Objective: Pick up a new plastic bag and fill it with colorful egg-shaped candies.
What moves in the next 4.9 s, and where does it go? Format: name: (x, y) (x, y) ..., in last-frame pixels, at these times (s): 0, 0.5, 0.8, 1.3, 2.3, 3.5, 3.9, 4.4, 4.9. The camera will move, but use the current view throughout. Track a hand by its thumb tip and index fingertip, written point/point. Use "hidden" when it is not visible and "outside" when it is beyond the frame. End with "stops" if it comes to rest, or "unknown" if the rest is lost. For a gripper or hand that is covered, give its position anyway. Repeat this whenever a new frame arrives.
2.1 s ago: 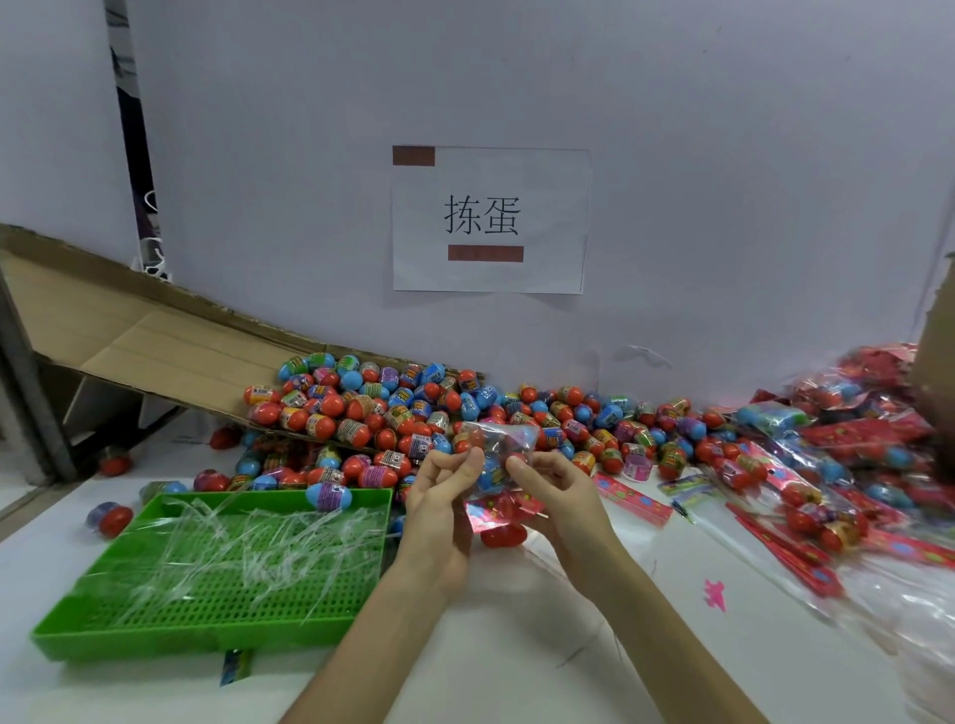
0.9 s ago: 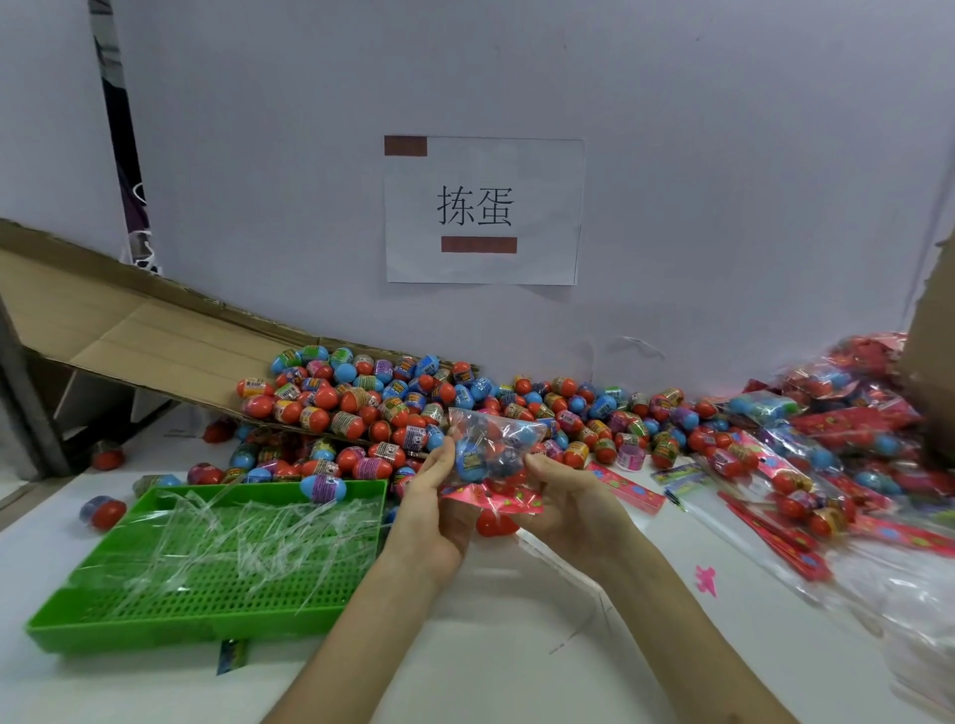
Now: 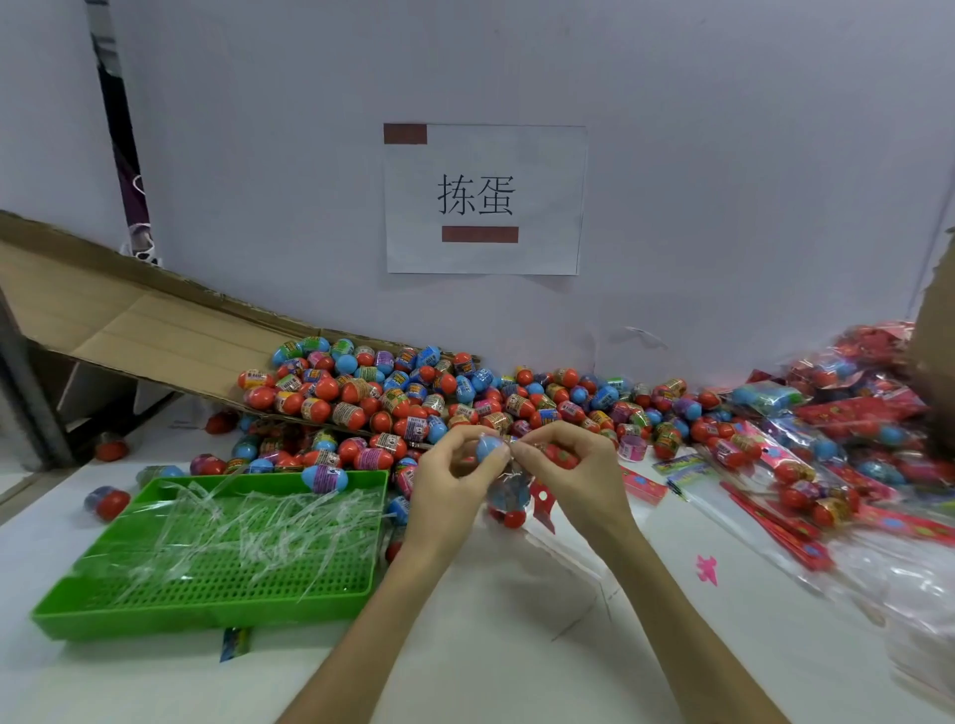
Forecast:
filled clear candy bag with red header: (510, 481) (512, 483) (509, 482) (505, 490) (502, 499) (863, 359) stops
clear plastic bag with red patterned header: (576, 534) (576, 534) (576, 534) (576, 534) (576, 534) (576, 534) (609, 511) (591, 485) (578, 486)
left hand: (504, 446)/(500, 436) (497, 448)/(506, 446) (496, 447)/(509, 447) (495, 462)/(500, 461) (492, 448)/(499, 470) (485, 455)/(492, 447) (515, 488)/(529, 481) (535, 472)/(506, 427) (497, 467)/(503, 459)
right hand: (512, 443)/(513, 444) (531, 428)/(523, 431) (532, 425)/(528, 421) (501, 451)/(500, 457) (502, 452)/(503, 470) (600, 446)/(590, 433) (579, 482)/(577, 481) (560, 430)/(544, 426) (586, 428)/(582, 416)

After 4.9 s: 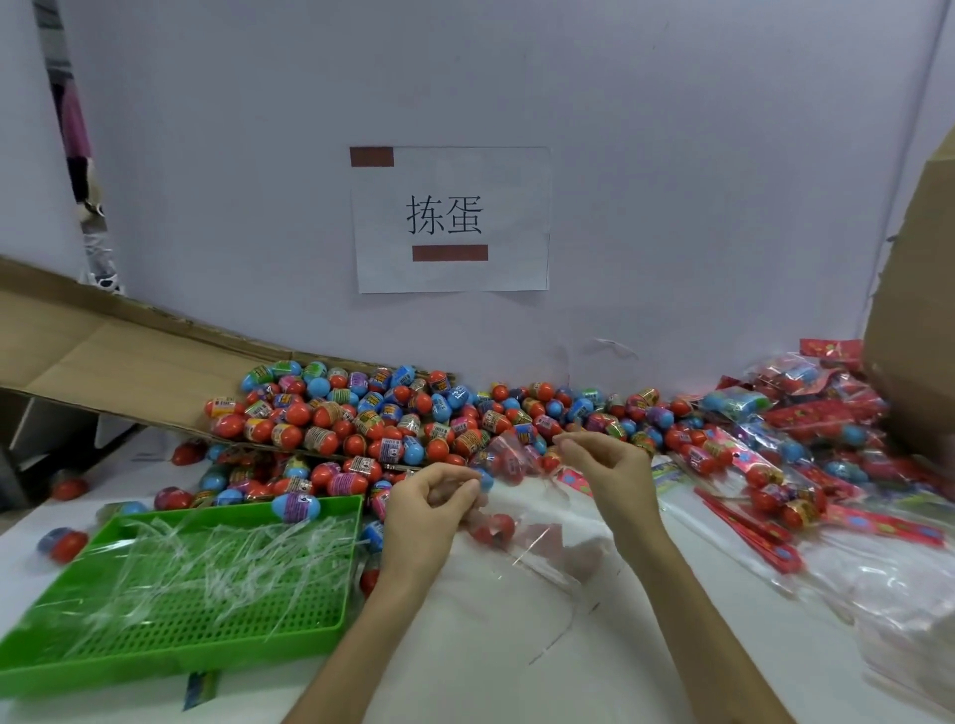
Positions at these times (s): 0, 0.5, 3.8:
clear plastic bag with red patterned header: (534, 511) (507, 515) (413, 445)
left hand: (473, 487)/(478, 478) (456, 467)/(458, 482) (433, 462)/(431, 465)
right hand: (560, 442)/(555, 431) (546, 449)/(543, 417) (485, 471)/(482, 446)

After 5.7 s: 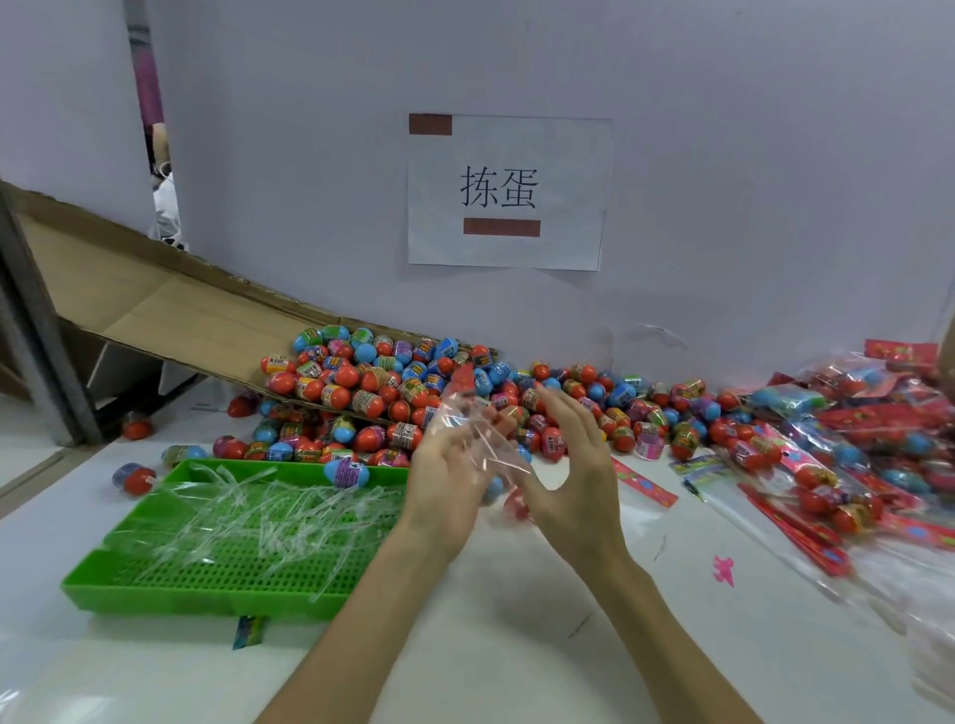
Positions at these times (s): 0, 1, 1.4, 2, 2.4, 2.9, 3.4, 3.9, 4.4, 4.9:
clear plastic bag with red patterned header: (477, 430) (389, 419) (445, 423) (446, 437) (426, 433) (387, 428) stops
blue egg candy with green wrapper: hidden (487, 453) (487, 454) (478, 454) (449, 445) (381, 425) stops
red egg candy with gold wrapper: hidden hidden hidden hidden (478, 430) (417, 419) stops
left hand: (480, 423)/(492, 412) (377, 409)/(419, 394) (468, 413)/(512, 424) (483, 437)/(510, 424) (468, 429)/(495, 412) (436, 420)/(448, 403) (430, 426)/(440, 408) stops
right hand: (507, 456)/(535, 393) (484, 471)/(492, 430) (482, 473)/(495, 433) (497, 459)/(498, 443) (509, 458)/(493, 434) (516, 451)/(523, 413) (478, 475)/(477, 444) (490, 476)/(488, 448) (464, 491)/(473, 454) (476, 478)/(487, 436)

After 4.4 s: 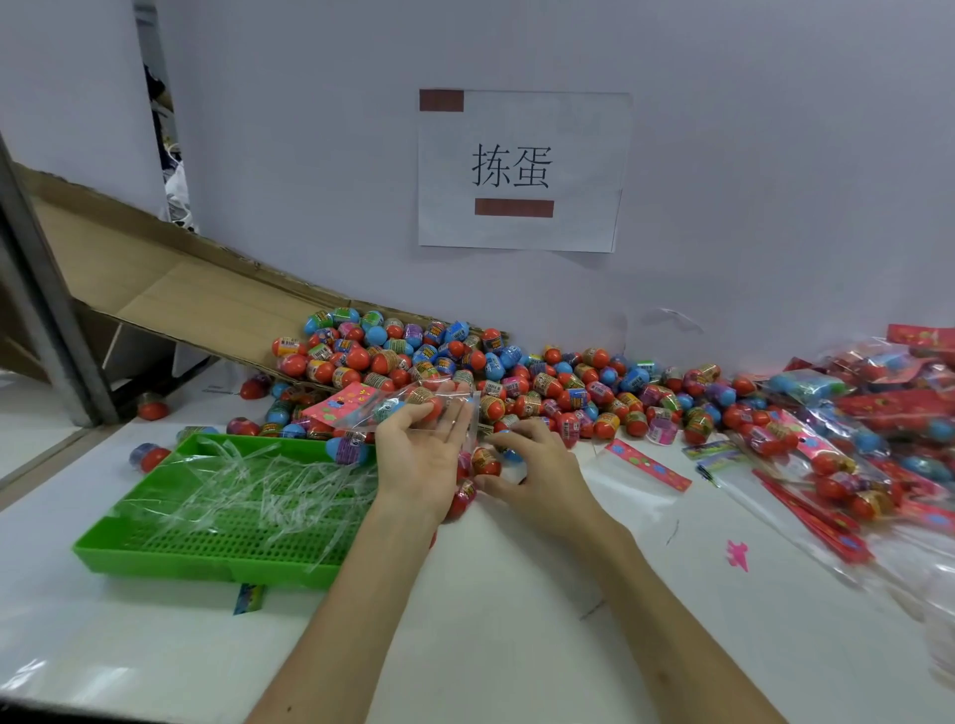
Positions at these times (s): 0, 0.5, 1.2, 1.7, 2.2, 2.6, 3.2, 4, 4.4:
clear plastic bag with red patterned header: (392, 411) (394, 409) (390, 410) (377, 410) (384, 409) (410, 411) (434, 405) (446, 400) (504, 397)
blue egg candy with green wrapper: (388, 409) (388, 407) (384, 409) (369, 407) (378, 408) (403, 414) (425, 410) (443, 411) (512, 407)
red egg candy with gold wrapper: (424, 403) (424, 403) (419, 403) (407, 401) (415, 403) (439, 398) (455, 398) hidden hidden
blue egg candy: (510, 455) (527, 441) (538, 420) (480, 488) (545, 405) (485, 440) (478, 409) (466, 393) (528, 376)
red egg candy with gold wrapper: (486, 461) (502, 444) (505, 412) (593, 453) hidden hidden hidden hidden hidden
red egg candy with pink wrapper: hidden hidden hidden (457, 461) (513, 391) (446, 435) (466, 437) (523, 405) (550, 390)
left hand: (442, 412)/(452, 396) (442, 410)/(450, 398) (439, 407)/(452, 395) (424, 402)/(430, 392) (431, 403)/(444, 388) (457, 409)/(476, 396) (489, 420)/(500, 413) (502, 399)/(519, 405) (446, 378)/(485, 374)
right hand: (475, 474)/(483, 437) (487, 461)/(498, 420) (500, 421)/(519, 382) (452, 517)/(442, 481) (515, 407)/(530, 374) (473, 445)/(459, 402) (493, 428)/(493, 406) (492, 422)/(493, 387) (558, 398)/(570, 356)

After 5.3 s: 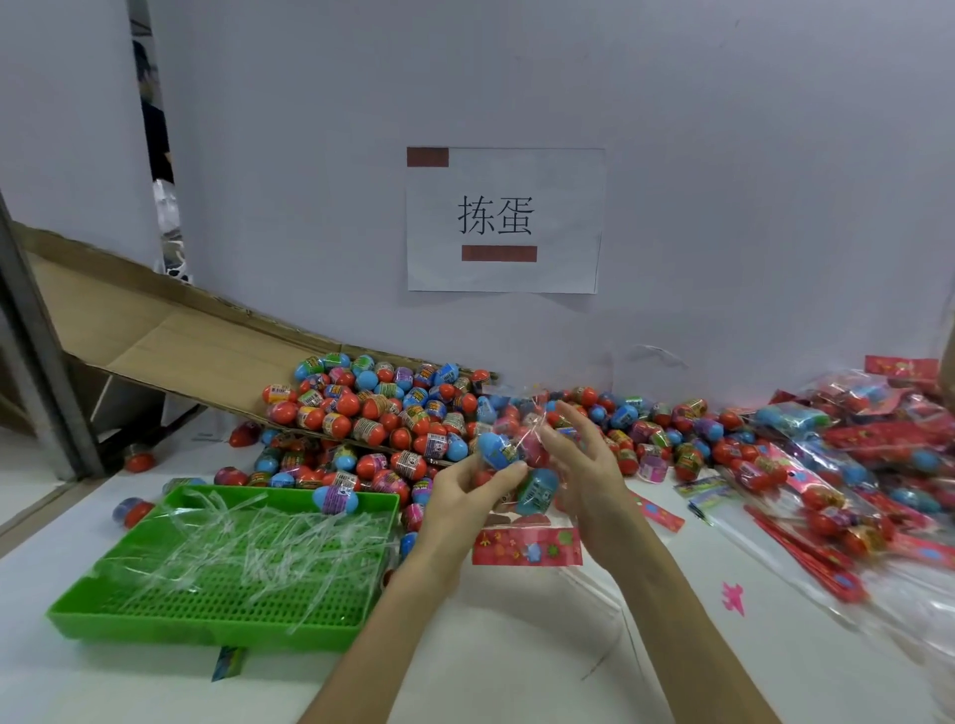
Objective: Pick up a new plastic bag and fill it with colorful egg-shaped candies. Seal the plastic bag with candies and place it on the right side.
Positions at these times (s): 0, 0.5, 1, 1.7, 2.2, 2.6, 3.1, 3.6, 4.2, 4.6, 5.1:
clear plastic bag with red patterned header: (525, 481) (531, 481) (532, 476) (505, 496) (492, 490) (482, 490) (482, 482) (468, 475) (493, 496) (511, 504) (508, 520)
blue egg candy with green wrapper: (537, 491) (550, 486) (551, 489) (523, 518) (510, 507) (508, 499) (502, 498) (489, 483) (511, 515) (525, 526) (518, 545)
red egg candy with gold wrapper: (497, 490) (506, 482) (506, 486) (484, 521) (470, 512) (464, 515) (463, 509) (452, 503) (471, 518) (487, 525) hidden
blue egg candy: (494, 449) (515, 451) (514, 450) (495, 491) (473, 478) (467, 480) (465, 476) (449, 469) (479, 486) (499, 495) (508, 511)
red egg candy with pink wrapper: (530, 445) (545, 445) (545, 448) (526, 478) (508, 468) (495, 465) (494, 460) (479, 446) (511, 471) (530, 480) hidden
left hand: (527, 464)/(529, 462) (544, 481)/(536, 461) (544, 498)/(532, 475) (499, 452)/(492, 475) (459, 436)/(476, 442) (450, 433)/(461, 448) (438, 431)/(455, 446) (414, 428)/(430, 441) (446, 434)/(458, 428) (473, 441)/(487, 438) (492, 455)/(506, 434)
right hand: (533, 428)/(545, 402) (548, 430)/(541, 425) (547, 419)/(539, 414) (513, 459)/(511, 433) (510, 442)/(502, 437) (473, 506)/(477, 483) (478, 537)/(485, 530) (497, 562)/(499, 531) (493, 475)/(493, 463) (538, 436)/(539, 438) (501, 453)/(503, 433)

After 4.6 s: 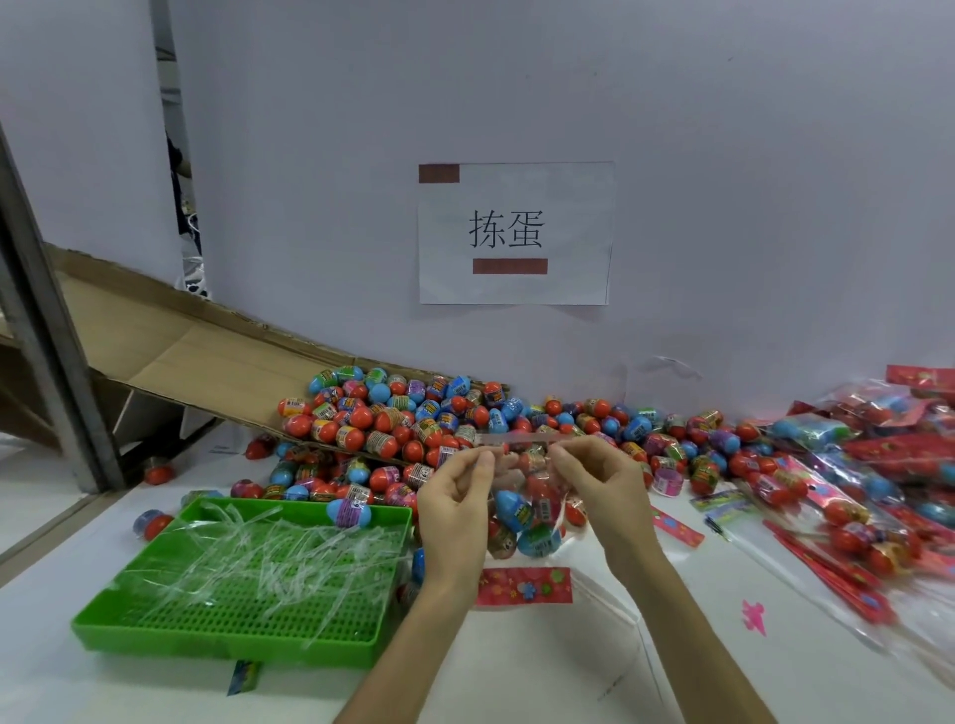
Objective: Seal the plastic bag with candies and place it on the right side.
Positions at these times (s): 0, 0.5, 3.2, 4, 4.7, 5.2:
clear plastic bag with red patterned header: (524, 518) (521, 534) (511, 542) (511, 523) (541, 517) (534, 513)
blue egg candy with green wrapper: (539, 540) (532, 560) (518, 565) (523, 548) (560, 541) (552, 526)
red egg candy with gold wrapper: (500, 539) hidden (485, 561) (486, 547) (516, 533) (507, 525)
blue egg candy: (512, 509) (521, 525) (497, 530) (496, 515) (534, 502) (524, 494)
red egg candy with pink wrapper: (543, 494) hidden (527, 526) (527, 508) (562, 502) (552, 487)
left hand: (486, 454)/(499, 451) (504, 468)/(519, 447) (473, 476)/(491, 471) (469, 462)/(480, 445) (532, 463)/(515, 451) (515, 462)/(528, 450)
right hand: (550, 449)/(552, 451) (514, 466)/(516, 446) (226, 589)/(247, 603) (540, 434)/(546, 416) (548, 475)/(544, 476) (562, 468)/(548, 458)

